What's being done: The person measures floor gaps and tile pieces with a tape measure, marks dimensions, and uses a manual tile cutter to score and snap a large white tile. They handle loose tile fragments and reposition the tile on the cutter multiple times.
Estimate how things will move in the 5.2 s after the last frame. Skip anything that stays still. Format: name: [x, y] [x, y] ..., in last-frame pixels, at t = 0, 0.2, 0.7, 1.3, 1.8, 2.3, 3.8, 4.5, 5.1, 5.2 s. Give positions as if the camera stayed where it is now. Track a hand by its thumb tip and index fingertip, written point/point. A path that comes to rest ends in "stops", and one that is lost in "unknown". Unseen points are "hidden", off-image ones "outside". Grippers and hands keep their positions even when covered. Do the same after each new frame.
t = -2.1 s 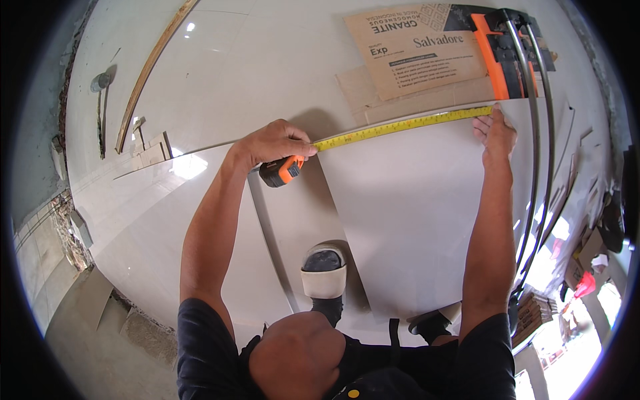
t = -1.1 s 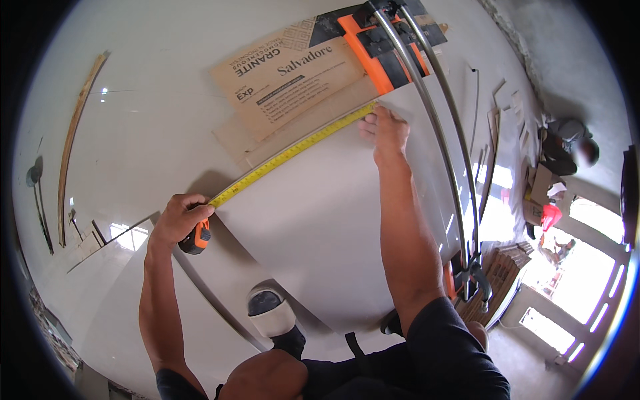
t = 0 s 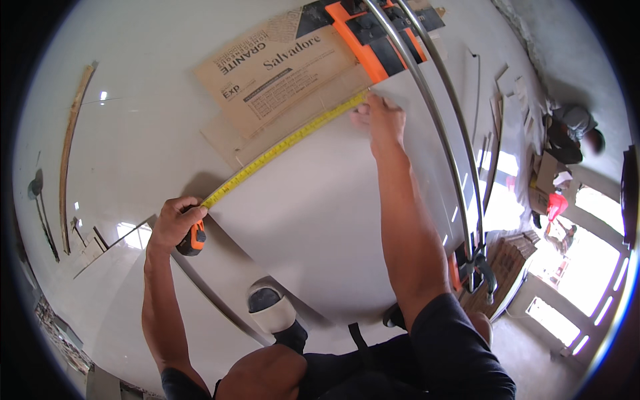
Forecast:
orange and black tape measure: [192, 238] [191, 238] [260, 347] [380, 393] [335, 347] [329, 335] stops
left hand: [203, 209]/[203, 213] [203, 209]/[204, 211] [234, 302]/[233, 302] [341, 371]/[336, 367] [343, 333]/[339, 334] [341, 327]/[337, 324] stops
right hand: [368, 92]/[362, 97] [369, 90]/[363, 98] [452, 141]/[428, 137] [501, 228]/[486, 221] [433, 263]/[426, 261] [433, 257]/[428, 252] stops

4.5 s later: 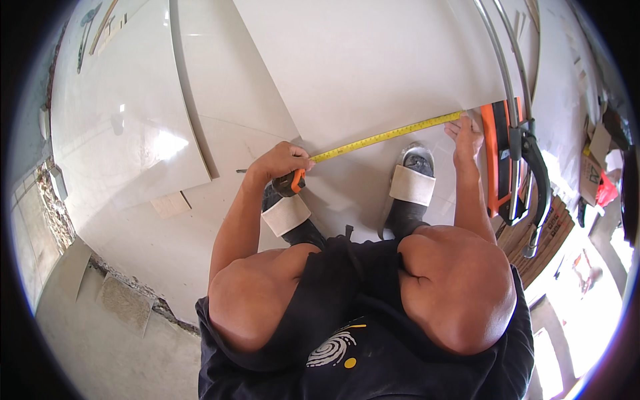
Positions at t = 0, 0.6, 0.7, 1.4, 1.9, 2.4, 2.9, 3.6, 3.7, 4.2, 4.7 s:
orange and black tape measure: [290, 182] [290, 182] [291, 183] [291, 182] [291, 182] [294, 181] [297, 180] [277, 196] [266, 194] [249, 196] [234, 198]
large white square tile: [380, 45] [380, 45] [380, 45] [380, 45] [380, 45] [380, 45] [380, 45] [380, 45] [380, 45] [380, 45] outside
left hand: [312, 164]/[307, 170] [313, 166]/[306, 170] [312, 165]/[304, 170] [311, 165]/[304, 169] [313, 165]/[305, 169] [308, 166]/[303, 170] [308, 167]/[301, 170] [294, 175]/[293, 177] [281, 170]/[278, 175] [244, 187]/[233, 183] [274, 116]/[276, 133]
right hand: [464, 114]/[455, 116] [464, 113]/[455, 116] [464, 113]/[455, 115] [465, 115]/[456, 115] [464, 113]/[457, 114] [460, 115]/[450, 115] [459, 114]/[450, 115] [400, 126]/[392, 132] [396, 131]/[389, 135] [547, 88]/[545, 94] [500, 42]/[499, 52]

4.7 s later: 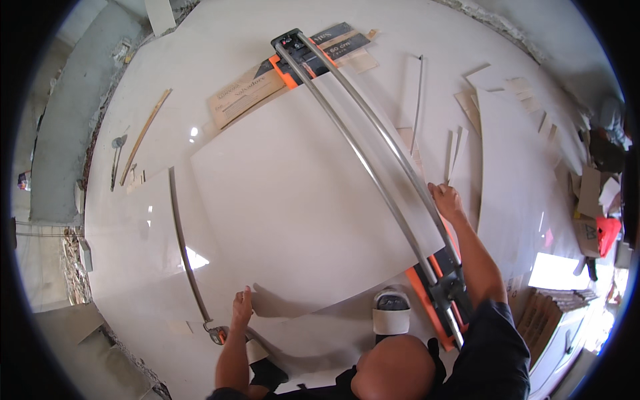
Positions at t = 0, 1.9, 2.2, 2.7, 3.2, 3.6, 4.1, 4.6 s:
large white square tile: [310, 190] [341, 159] [339, 157] [361, 168] [356, 165] [347, 150] stops
left hand: [244, 288]/[249, 298] [271, 259]/[279, 273] [273, 253]/[280, 271] [272, 248]/[279, 259] [271, 251]/[277, 256] [264, 232]/[269, 247] stops
right hand: [431, 185]/[435, 193] [443, 131]/[452, 148] [442, 125]/[453, 142] [476, 156]/[473, 169] [441, 200]/[437, 204] [443, 203]/[437, 208] stops

